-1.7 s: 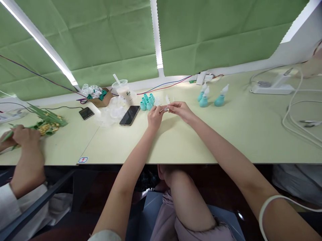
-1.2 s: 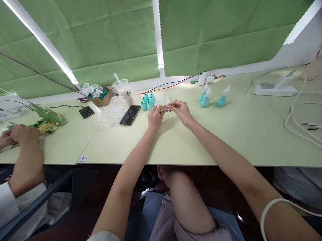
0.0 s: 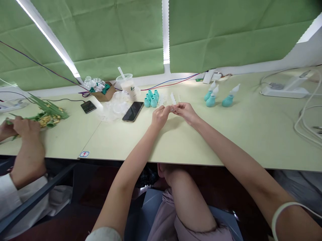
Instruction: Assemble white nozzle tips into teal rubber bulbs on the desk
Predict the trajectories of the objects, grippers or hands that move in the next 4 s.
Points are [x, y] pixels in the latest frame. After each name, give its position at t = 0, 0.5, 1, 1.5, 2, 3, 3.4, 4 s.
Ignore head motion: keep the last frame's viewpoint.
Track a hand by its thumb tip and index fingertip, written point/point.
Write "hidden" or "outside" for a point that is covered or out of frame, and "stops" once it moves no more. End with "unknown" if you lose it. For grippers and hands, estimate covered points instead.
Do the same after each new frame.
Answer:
white nozzle base: [172, 108] [173, 106] [184, 99] [186, 104] [179, 101] [175, 111] [176, 111] [173, 106]
translucent white nozzle tip: hidden hidden hidden hidden [165, 109] [172, 112] [173, 111] [174, 102]
left hand: [171, 108]/[170, 110] [172, 105]/[171, 103] [168, 104]/[164, 98] [164, 108]/[159, 104] [172, 110]/[171, 107] [174, 113]/[175, 112] [174, 113]/[175, 111] [174, 104]/[173, 100]
right hand: [173, 106]/[174, 109] [174, 106]/[171, 107] [184, 99]/[185, 98] [187, 104]/[186, 104] [181, 102]/[180, 100] [176, 112]/[174, 110] [174, 111]/[174, 111] [172, 109]/[172, 101]

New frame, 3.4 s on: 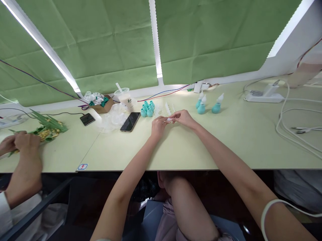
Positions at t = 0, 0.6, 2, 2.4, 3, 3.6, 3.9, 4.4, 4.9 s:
white nozzle base: [171, 119] [168, 116] [174, 113] [175, 112] [155, 112] [156, 111] [166, 115] [167, 119] [167, 119]
translucent white nozzle tip: [168, 120] [168, 111] [176, 111] [177, 110] hidden hidden hidden hidden hidden
left hand: [169, 122]/[169, 120] [168, 114]/[167, 110] [156, 115]/[155, 111] [169, 120]/[167, 114] [156, 110]/[155, 108] [157, 111]/[159, 111] [165, 115]/[168, 119] [167, 116]/[169, 122] [168, 116]/[170, 122]
right hand: [169, 120]/[169, 120] [167, 118]/[166, 111] [173, 116]/[172, 111] [171, 114]/[172, 112] [169, 116]/[167, 115] [164, 113]/[164, 114] [171, 110]/[172, 109] [170, 116]/[169, 115] [169, 116]/[168, 116]

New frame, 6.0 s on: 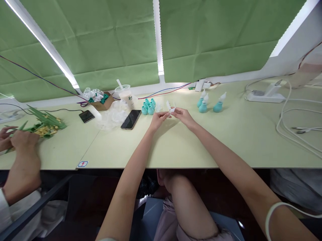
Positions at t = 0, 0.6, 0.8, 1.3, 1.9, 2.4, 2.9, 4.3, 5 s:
white nozzle base: [171, 111] [171, 111] [172, 112] [172, 111] [173, 111] [178, 108] [177, 109] [174, 116] [174, 115]
translucent white nozzle tip: [174, 109] [175, 109] [175, 109] [175, 108] [176, 108] [181, 107] [180, 107] hidden hidden
left hand: [170, 113]/[172, 113] [171, 113]/[170, 110] [172, 113]/[168, 114] [172, 113]/[167, 115] [173, 115]/[170, 115] [161, 115]/[159, 110] [164, 120]/[163, 113] [170, 119]/[171, 114] [170, 117]/[169, 112]
right hand: [171, 112]/[170, 107] [173, 111]/[172, 109] [172, 111]/[172, 111] [172, 110]/[172, 109] [172, 110]/[171, 109] [176, 108]/[176, 107] [174, 110]/[174, 108] [173, 118]/[174, 115] [173, 117]/[173, 114]

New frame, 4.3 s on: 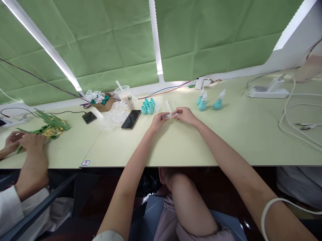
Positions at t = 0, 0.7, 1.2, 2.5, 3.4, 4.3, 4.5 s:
left hand: [169, 118]/[170, 114] [168, 117]/[167, 111] [169, 116]/[165, 113] [166, 111]/[163, 110] [168, 114]/[167, 111] [154, 114]/[154, 110] [153, 114]/[154, 113]
right hand: [172, 117]/[172, 115] [172, 117]/[172, 113] [172, 116]/[173, 113] [171, 116]/[171, 113] [174, 109]/[172, 107] [173, 111]/[171, 110] [172, 112]/[171, 110]

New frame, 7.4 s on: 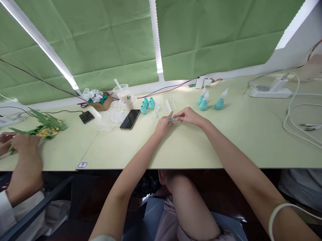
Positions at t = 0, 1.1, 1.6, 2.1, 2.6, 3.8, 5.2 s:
teal rubber bulb: [171, 120] [169, 112] [181, 110] [181, 100] [187, 91] stops
teal bulb with white nozzle: [201, 100] [201, 100] [201, 100] [201, 100] [201, 100] [200, 99] [194, 95]
white nozzle base: [177, 118] [171, 106] [180, 104] hidden hidden [189, 86] [189, 86]
translucent white nozzle tip: hidden [172, 102] [180, 101] hidden hidden [190, 82] [190, 82]
left hand: [175, 123]/[174, 111] [164, 108]/[164, 107] [152, 107]/[154, 108] [152, 109]/[154, 111] [154, 112]/[157, 112] stops
right hand: [176, 119]/[173, 119] [166, 116]/[166, 114] [177, 111]/[179, 110] [178, 103]/[179, 99] [187, 94]/[190, 89] [200, 91]/[203, 91] [203, 100]/[203, 97]

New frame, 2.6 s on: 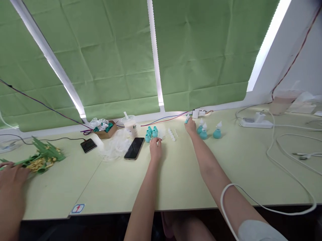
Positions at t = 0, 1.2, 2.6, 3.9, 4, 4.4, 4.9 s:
teal bulb with white nozzle: [217, 133] [217, 133] [217, 133] [217, 133] [217, 133] [212, 133] [207, 133]
left hand: [159, 140]/[162, 141] [159, 140]/[162, 142] [160, 141]/[163, 142] [160, 141]/[163, 143] [160, 141]/[163, 142] [160, 141]/[162, 142] [160, 141]/[155, 139]
right hand: [187, 124]/[189, 119] [199, 122]/[201, 122] [203, 130]/[202, 127] [208, 124]/[206, 118] [214, 126]/[214, 120] [215, 129]/[210, 126] [212, 130]/[205, 123]

